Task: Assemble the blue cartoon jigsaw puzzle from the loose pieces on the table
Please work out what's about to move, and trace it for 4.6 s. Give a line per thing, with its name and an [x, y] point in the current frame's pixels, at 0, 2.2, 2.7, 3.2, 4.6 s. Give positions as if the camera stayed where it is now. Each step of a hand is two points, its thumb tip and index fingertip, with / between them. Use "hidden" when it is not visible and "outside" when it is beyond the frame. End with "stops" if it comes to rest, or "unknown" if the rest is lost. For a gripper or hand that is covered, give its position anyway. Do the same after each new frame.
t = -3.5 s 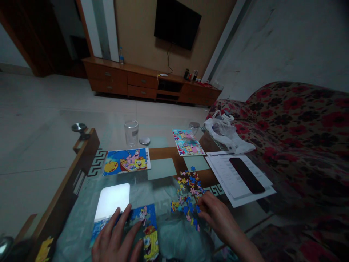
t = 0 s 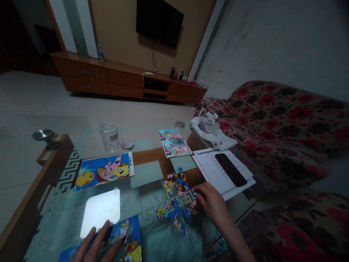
pink jigsaw piece: hidden [171, 175] [169, 177] [168, 178] [124, 231]
right hand: [199, 195]/[193, 192] [184, 181]/[175, 176] [172, 175]/[170, 177] [171, 176]/[170, 179] [131, 224]/[124, 229]

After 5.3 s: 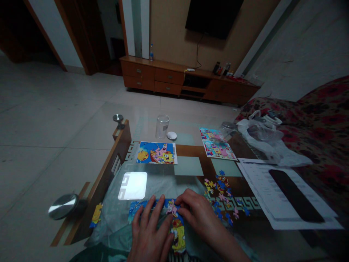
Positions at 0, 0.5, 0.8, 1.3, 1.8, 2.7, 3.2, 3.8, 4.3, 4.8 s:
pink jigsaw piece: [172, 208] [172, 209] [172, 209] [172, 209] [172, 209] [170, 208] [187, 189] [192, 183] stops
left hand: [167, 228]/[173, 215] [175, 232]/[177, 224] [177, 233]/[177, 223] [170, 228]/[174, 219] [170, 227]/[174, 218] [170, 228]/[174, 216] [169, 227]/[172, 219] [170, 231]/[175, 227] [176, 234]/[177, 224] [177, 235]/[177, 225]
right hand: [181, 209]/[176, 208] [180, 212]/[175, 208] [184, 202]/[179, 198] [182, 203]/[178, 197] [182, 205]/[178, 199] [178, 213]/[168, 207] [190, 189]/[183, 186] [194, 183]/[190, 181] stops

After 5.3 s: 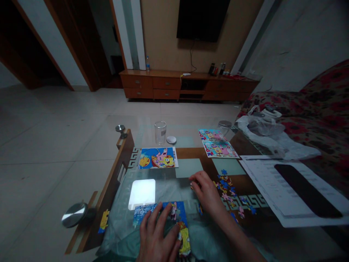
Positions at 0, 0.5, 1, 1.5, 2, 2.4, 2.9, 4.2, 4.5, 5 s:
left hand: [177, 234]/[180, 226] [177, 234]/[180, 225] [177, 234]/[180, 225] [175, 233]/[179, 225] [172, 232]/[178, 226] [169, 230]/[175, 226] [168, 231]/[174, 224] [167, 231]/[171, 224] [166, 234]/[171, 227] [166, 232]/[169, 225]

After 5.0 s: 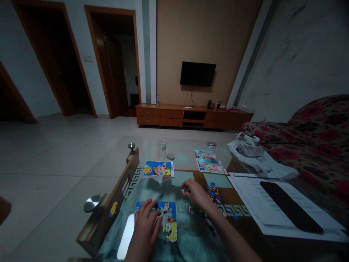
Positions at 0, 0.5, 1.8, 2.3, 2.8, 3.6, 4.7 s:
dark blue jigsaw piece: hidden hidden [211, 192] [208, 190] [207, 192] [171, 202] [168, 209]
right hand: [186, 193]/[181, 191] [187, 192]/[184, 190] [226, 194]/[220, 193] [216, 194]/[208, 192] [214, 198]/[208, 197] [175, 202]/[171, 203] [171, 206]/[167, 207]

